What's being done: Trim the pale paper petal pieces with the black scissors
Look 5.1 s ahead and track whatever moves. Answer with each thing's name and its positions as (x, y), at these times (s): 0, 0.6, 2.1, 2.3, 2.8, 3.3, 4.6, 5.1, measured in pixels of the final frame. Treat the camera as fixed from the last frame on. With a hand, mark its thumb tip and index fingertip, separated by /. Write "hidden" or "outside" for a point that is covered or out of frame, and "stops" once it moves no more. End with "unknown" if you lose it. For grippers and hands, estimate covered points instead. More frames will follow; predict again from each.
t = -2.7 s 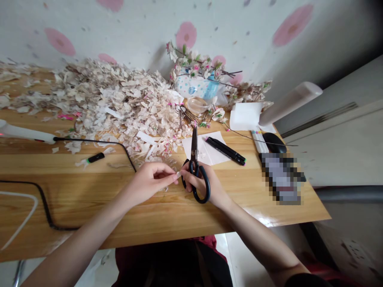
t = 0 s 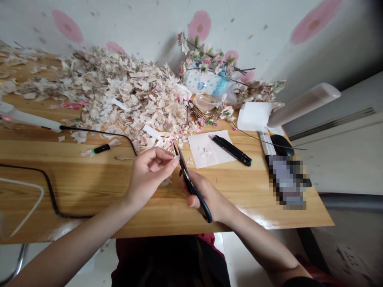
black scissors: (186, 175) (185, 176) (218, 144) (223, 144) (231, 140) (227, 141) (205, 160) (206, 160)
pale paper petal: hidden hidden hidden hidden hidden (155, 157) (182, 167) (183, 164)
left hand: (180, 160)/(172, 162) (178, 157)/(170, 159) (178, 152)/(174, 156) (177, 155)/(174, 158) (167, 179)/(171, 168) (156, 160)/(160, 155) (185, 171)/(185, 162) (184, 167)/(181, 165)
right hand: (191, 205)/(187, 192) (185, 201)/(187, 194) (214, 150)/(216, 154) (217, 146)/(220, 151) (216, 141)/(216, 150) (213, 143)/(213, 151) (186, 166)/(189, 168) (186, 165)/(192, 167)

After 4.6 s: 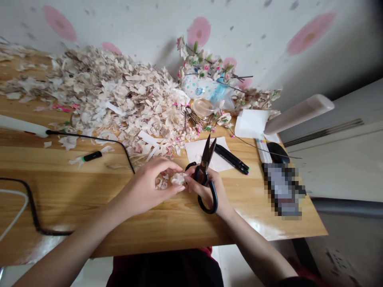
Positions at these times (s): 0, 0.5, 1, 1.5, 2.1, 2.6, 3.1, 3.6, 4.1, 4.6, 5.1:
black scissors: (202, 171) (203, 171) (200, 175) (202, 176) (206, 168) (200, 174) (200, 177) (202, 182) (197, 176) (197, 175) (183, 195)
pale paper petal: (178, 179) (179, 175) (179, 175) (186, 174) (188, 170) (180, 177) (183, 175) (185, 180) (181, 177) (179, 181) (176, 165)
left hand: (181, 183)/(182, 172) (180, 178)/(178, 176) (183, 179)/(178, 176) (185, 177)/(182, 176) (181, 173)/(177, 174) (175, 169)/(176, 169) (182, 177)/(179, 182) (174, 165)/(171, 165) (177, 173)/(178, 175) (182, 180)/(177, 185) (175, 167)/(172, 169)
right hand: (183, 177)/(186, 178) (182, 176)/(188, 178) (182, 179)/(188, 180) (185, 178)/(185, 177) (193, 170)/(192, 178) (181, 180)/(182, 180) (181, 181)/(183, 180) (179, 188)/(184, 185) (180, 180)/(182, 181) (182, 179)/(184, 183) (183, 221)/(175, 206)

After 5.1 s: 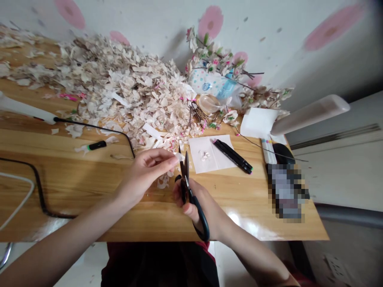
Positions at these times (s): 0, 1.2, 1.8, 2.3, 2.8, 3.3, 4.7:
black scissors: (186, 187) (188, 187) (189, 185) (188, 185) (188, 185) (208, 169) (188, 185)
pale paper petal: (180, 157) (181, 163) (179, 160) (177, 159) (176, 157) (180, 167) (181, 166)
left hand: (180, 160)/(177, 161) (183, 165)/(180, 166) (180, 162)/(178, 163) (178, 159)/(176, 160) (177, 157)/(174, 159) (183, 171)/(177, 168) (181, 166)/(173, 159)
right hand: (186, 211)/(177, 198) (193, 212)/(184, 205) (190, 208)/(189, 205) (188, 208)/(190, 206) (187, 206)/(192, 207) (189, 175)/(187, 173) (198, 214)/(182, 207)

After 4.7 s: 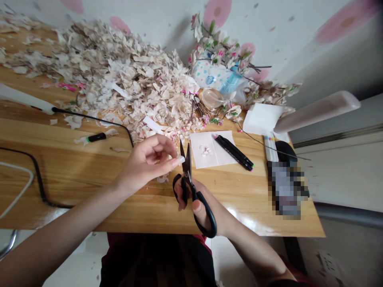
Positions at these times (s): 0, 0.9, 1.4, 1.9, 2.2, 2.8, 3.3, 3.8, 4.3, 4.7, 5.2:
black scissors: (188, 179) (208, 171) (211, 170) (211, 170) (192, 179) (185, 182) stops
pale paper petal: (181, 159) (187, 178) (188, 172) (187, 172) (179, 153) (180, 155) (181, 156) (179, 157) (178, 157) stops
left hand: (181, 160)/(173, 152) (187, 179)/(191, 158) (189, 172)/(188, 158) (189, 174)/(188, 160) (179, 155)/(171, 149) (181, 156)/(170, 152) (181, 158)/(167, 156) (180, 158)/(170, 151) (179, 159)/(172, 144) stops
right hand: (197, 208)/(181, 201) (182, 184)/(194, 180) (187, 176)/(196, 176) (188, 175)/(197, 176) (200, 197)/(179, 196) (184, 203)/(174, 198) (185, 202)/(177, 199) (190, 203)/(181, 202) (190, 204)/(186, 201) (190, 205)/(189, 203) (188, 206)/(192, 204)

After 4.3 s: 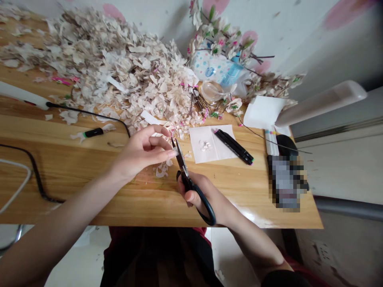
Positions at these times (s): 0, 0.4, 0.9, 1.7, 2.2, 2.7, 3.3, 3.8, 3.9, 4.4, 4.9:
black scissors: (185, 175) (185, 175) (186, 175) (202, 158) (206, 154) (214, 145) (226, 141) (214, 145) (214, 145) (197, 157) (201, 156)
pale paper petal: (175, 151) (174, 152) (173, 152) (184, 169) (188, 166) (198, 154) (207, 145) stops
pale paper petal: hidden hidden hidden hidden hidden hidden (168, 160) (166, 160) (166, 161) (184, 160) (187, 161)
left hand: (176, 153)/(170, 138) (176, 154)/(170, 138) (175, 154)/(170, 139) (186, 170)/(185, 155) (183, 160)/(184, 150) (174, 151)/(176, 154) (168, 163)/(170, 151) (170, 161)/(168, 159) (170, 160)/(168, 160) (182, 159)/(180, 160) (183, 164)/(182, 164)
right hand: (188, 197)/(185, 195) (188, 198)/(187, 197) (186, 200)/(191, 197) (183, 171)/(186, 172) (189, 166)/(192, 168) (213, 151)/(213, 152) (210, 142)/(213, 147) (199, 150)/(202, 153) (199, 149)/(202, 153) (182, 164)/(188, 162) (185, 160)/(191, 161)

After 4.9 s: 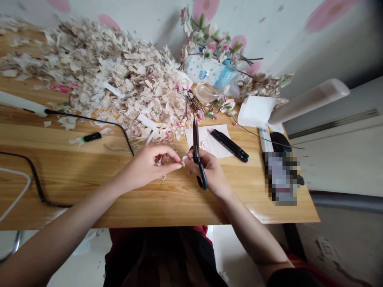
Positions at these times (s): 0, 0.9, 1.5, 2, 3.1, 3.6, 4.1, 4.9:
black scissors: (197, 155) (197, 157) (197, 156) (199, 154) (180, 173) (180, 173) (181, 174) (184, 171)
pale paper petal: (184, 161) (183, 164) (182, 162) (179, 159) (172, 151) (171, 152) (169, 152) (171, 149)
left hand: (180, 164)/(179, 164) (177, 168)/(176, 170) (179, 167)/(178, 161) (179, 159)/(176, 162) (171, 151)/(167, 153) (171, 151)/(166, 155) (170, 152)/(165, 155) (175, 155)/(170, 149)
right hand: (182, 160)/(188, 161) (183, 162)/(189, 164) (184, 160)/(189, 162) (194, 161)/(188, 166) (181, 198)/(176, 188) (180, 199)/(179, 190) (181, 200)/(177, 189) (182, 193)/(185, 190)

